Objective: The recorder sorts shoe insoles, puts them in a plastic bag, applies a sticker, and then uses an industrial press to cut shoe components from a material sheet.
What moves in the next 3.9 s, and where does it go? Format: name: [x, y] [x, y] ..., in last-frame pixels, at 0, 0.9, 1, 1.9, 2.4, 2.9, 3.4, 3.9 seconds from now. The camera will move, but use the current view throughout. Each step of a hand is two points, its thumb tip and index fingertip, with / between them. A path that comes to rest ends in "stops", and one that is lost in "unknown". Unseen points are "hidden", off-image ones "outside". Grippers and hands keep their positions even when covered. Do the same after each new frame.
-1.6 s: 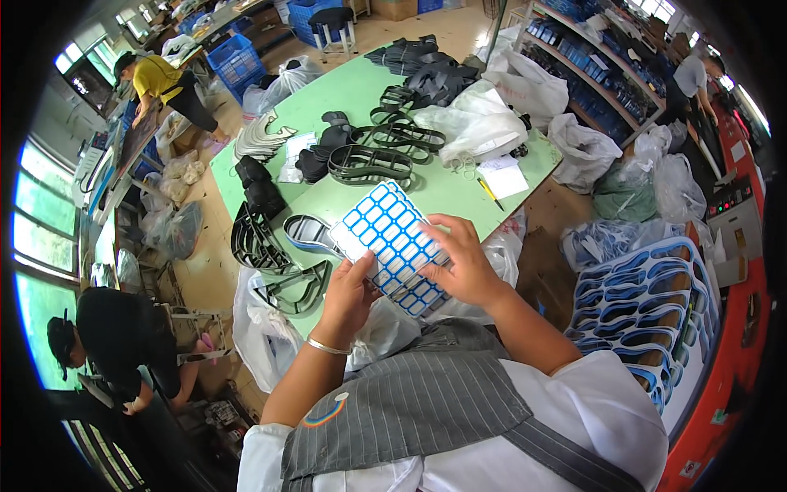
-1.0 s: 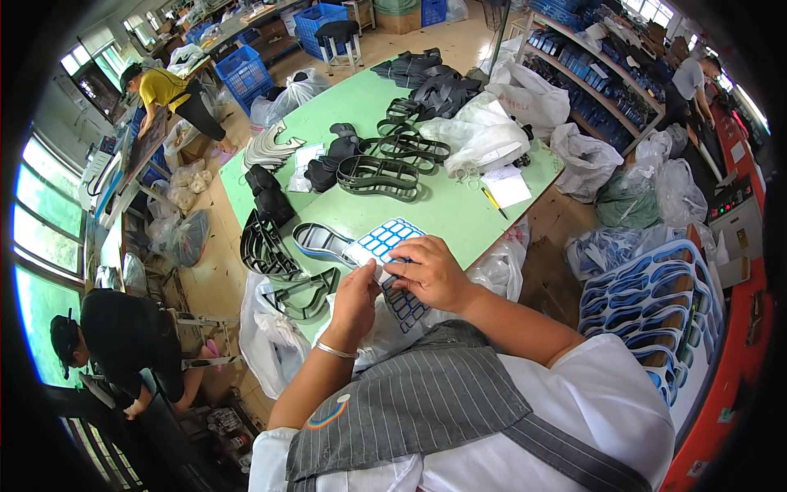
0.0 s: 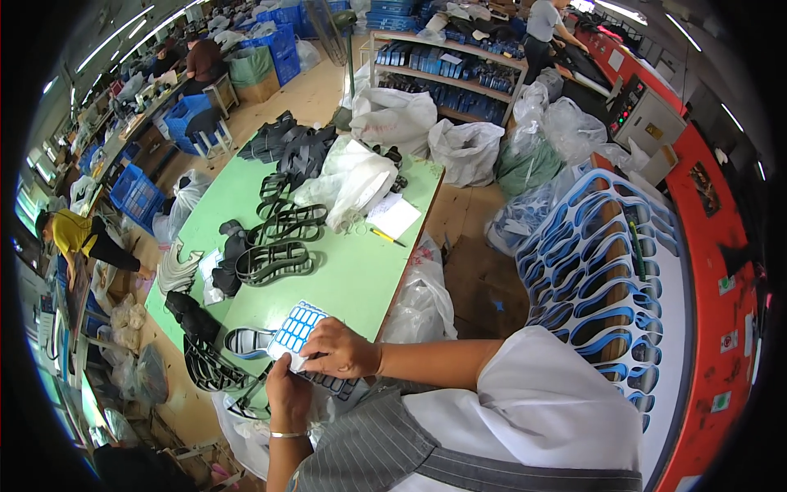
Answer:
sheet of blue-bordered labels: [307, 344] [377, 297] [372, 293] stops
small blue-bordered sticker: hidden hidden hidden [316, 350] [330, 431] [304, 443] [309, 444] [310, 450]
knotted white plastic bag of insoles: [330, 406] [321, 416] [309, 428] outside [298, 485] [326, 480] [329, 486] [333, 490]
left hand: [285, 355]/[293, 341] [314, 429]/[296, 417] [290, 433]/[277, 425] unknown
right hand: [318, 371]/[310, 369] [379, 271]/[393, 247] [378, 267]/[389, 244] [318, 346]/[318, 345] [331, 425]/[327, 424] [307, 438]/[304, 435] [320, 451]/[311, 445] [304, 441]/[302, 439]

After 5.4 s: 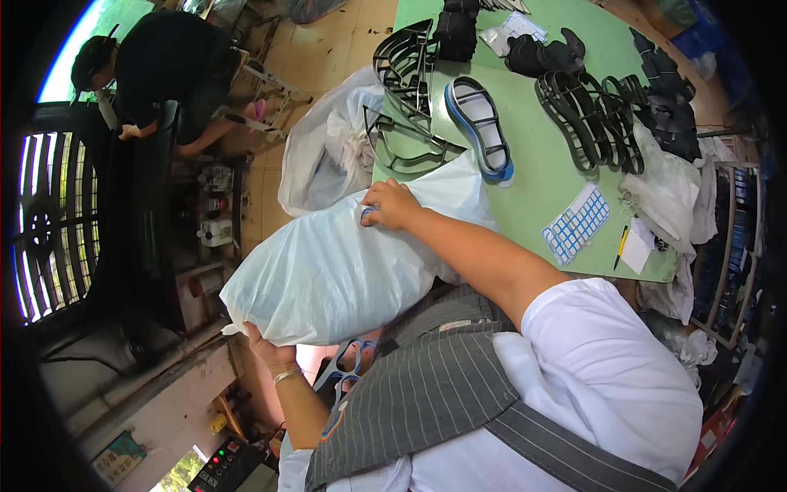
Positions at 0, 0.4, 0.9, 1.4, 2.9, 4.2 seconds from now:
small blue-bordered sticker: [366, 213] [362, 235] [357, 269] [351, 309] [331, 154] [311, 158]
knotted white plastic bag of insoles: [344, 264] [337, 288] [256, 384] [296, 207] [343, 169] [327, 160]
large white woven sack: [330, 148] [330, 148] [330, 148] [330, 148] [351, 160] [316, 163]
right hand: [365, 223]/[365, 203] [370, 228]/[352, 181] [385, 347]/[320, 297] [356, 262]/[348, 230] [340, 124]/[352, 133] [335, 209]/[337, 199]

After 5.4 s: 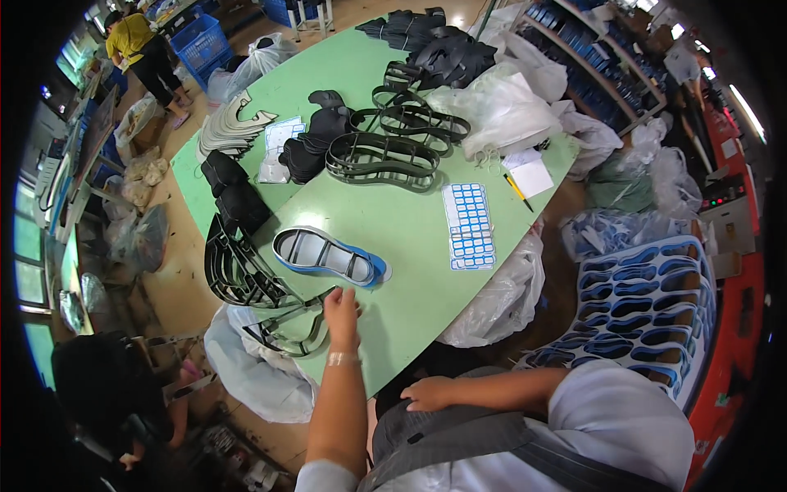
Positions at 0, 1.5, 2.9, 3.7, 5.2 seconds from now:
sole-shaped metal cutting die: [326, 255] [356, 200] [664, 418] [702, 336] hidden
left hand: [349, 289]/[344, 288] [350, 272]/[345, 263] [704, 285]/[702, 284] [700, 308]/[701, 313] [727, 376]/[725, 369]
right hand: [411, 410]/[406, 397] [367, 257]/[373, 236] [666, 398]/[666, 404] [695, 320]/[691, 343] unknown

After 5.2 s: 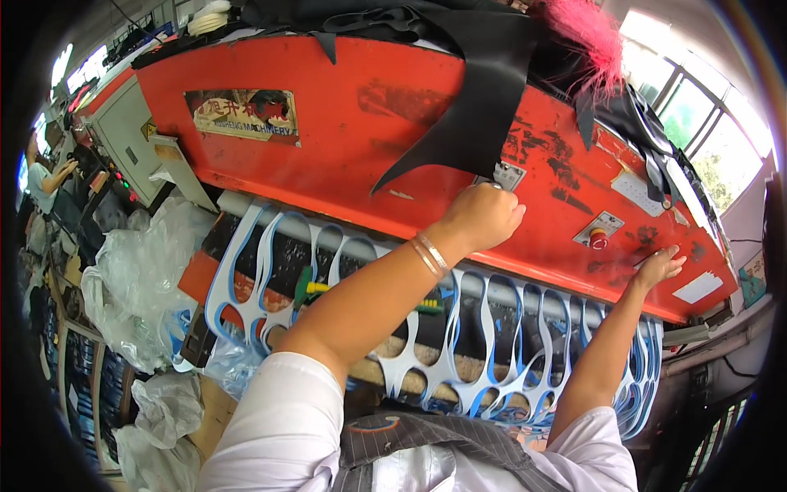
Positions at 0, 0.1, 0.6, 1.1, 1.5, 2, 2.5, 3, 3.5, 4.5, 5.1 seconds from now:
sole-shaped metal cutting die: hidden hidden hidden [356, 261] [354, 249] [392, 200] [369, 242] [410, 243] [418, 245] [441, 250] [418, 225]
white and blue foam sheet with cutouts: [443, 326] [443, 326] [426, 334] [401, 318] [401, 318] [401, 318] [401, 318] [423, 310] [525, 298] [483, 333] [427, 355]
grey sliding cutting board: [443, 271] [443, 271] [443, 271] [443, 271] [443, 271] [443, 271] [443, 271] [424, 284] [431, 290] stops
left hand: [523, 209]/[499, 216] [490, 243]/[467, 252] [395, 362]/[385, 368] [379, 377]/[369, 375] [353, 288]/[346, 286] [358, 283]/[348, 262] [362, 238]/[366, 226] [384, 234]/[389, 224] [553, 184]/[542, 189] [450, 400]/[425, 400] [429, 258]/[413, 253]
right hand: [674, 246]/[682, 257] [650, 257]/[663, 256] [391, 349]/[393, 331] [385, 273]/[381, 261] [359, 257]/[336, 235] [403, 186]/[403, 192] [370, 292]/[386, 252] [395, 290]/[410, 259] [654, 215]/[661, 225] [466, 427]/[472, 409] [422, 234]/[402, 225]

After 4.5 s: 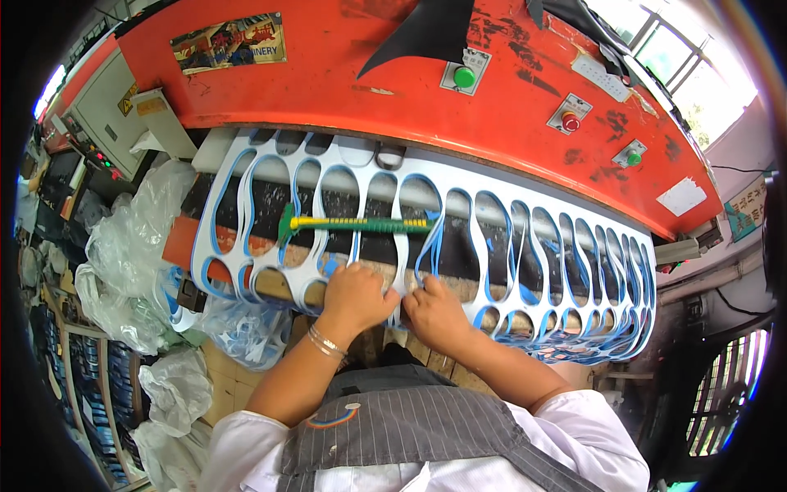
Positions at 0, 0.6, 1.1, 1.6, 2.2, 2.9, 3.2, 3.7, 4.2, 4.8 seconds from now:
sole-shaped metal cutting die: [390, 155] [392, 128] [433, 114] [439, 135] [426, 138] [442, 158] [442, 158] [442, 158] [442, 158] [437, 171]
white and blue foam sheet with cutouts: [424, 234] [429, 249] [429, 249] [429, 249] [429, 249] [429, 249] [429, 249] [496, 218] [466, 218] [466, 218]
stack of white and blue cut insoles: hidden hidden [404, 138] [393, 147] [384, 158] stops
left hand: [393, 292]/[374, 290] [400, 159]/[384, 155] [403, 159]/[389, 159] [405, 140]/[401, 129] [401, 152]/[405, 144] [508, 84]/[504, 86] [494, 105]/[480, 114] [451, 222]/[430, 234] [449, 216]/[436, 215] [454, 203]/[448, 193]
right hand: [412, 320]/[417, 303] [399, 135]/[379, 127] [412, 108]/[413, 98] [435, 125]/[448, 136] [419, 178]/[432, 153] [649, 129]/[656, 133] [620, 139]/[634, 132] [529, 253]/[542, 241] [515, 228]/[526, 223] [424, 168]/[415, 167]

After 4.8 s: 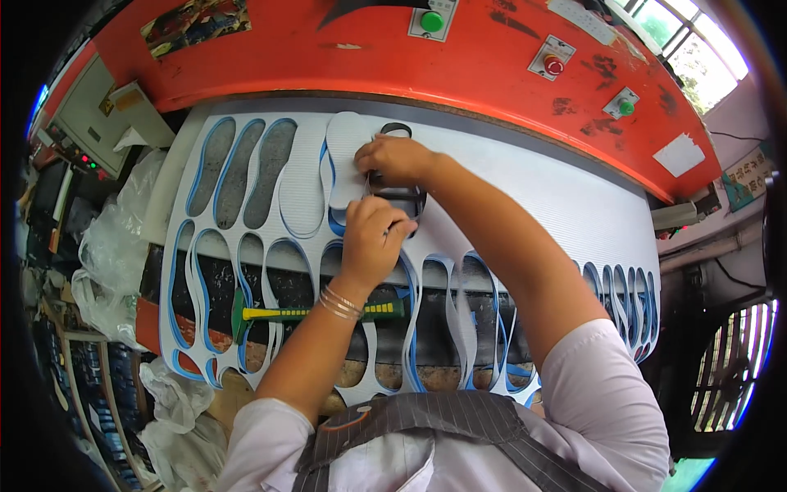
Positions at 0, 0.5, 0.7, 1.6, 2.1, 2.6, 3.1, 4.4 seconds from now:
sole-shaped metal cutting die: [396, 178] [450, 157] [442, 181] [487, 194] [487, 194] [487, 194] [487, 194] [488, 184]
white and blue foam sheet with cutouts: [418, 258] [418, 258] [418, 258] [418, 258] [418, 258] [461, 321] [444, 271] [444, 271]
left hand: [413, 226]/[401, 213] [415, 196]/[412, 177] [405, 175]/[406, 151] [447, 166]/[437, 173] [466, 282]/[432, 303] [455, 409]/[428, 417] [493, 271]/[481, 254] [447, 228]/[453, 205]
right hand: [376, 178]/[364, 176] [459, 134]/[465, 147] [446, 169]/[466, 153] [620, 159]/[644, 137] [637, 257]/[633, 245] [545, 398]/[566, 368] [506, 248]/[500, 226] [491, 234]/[499, 185]

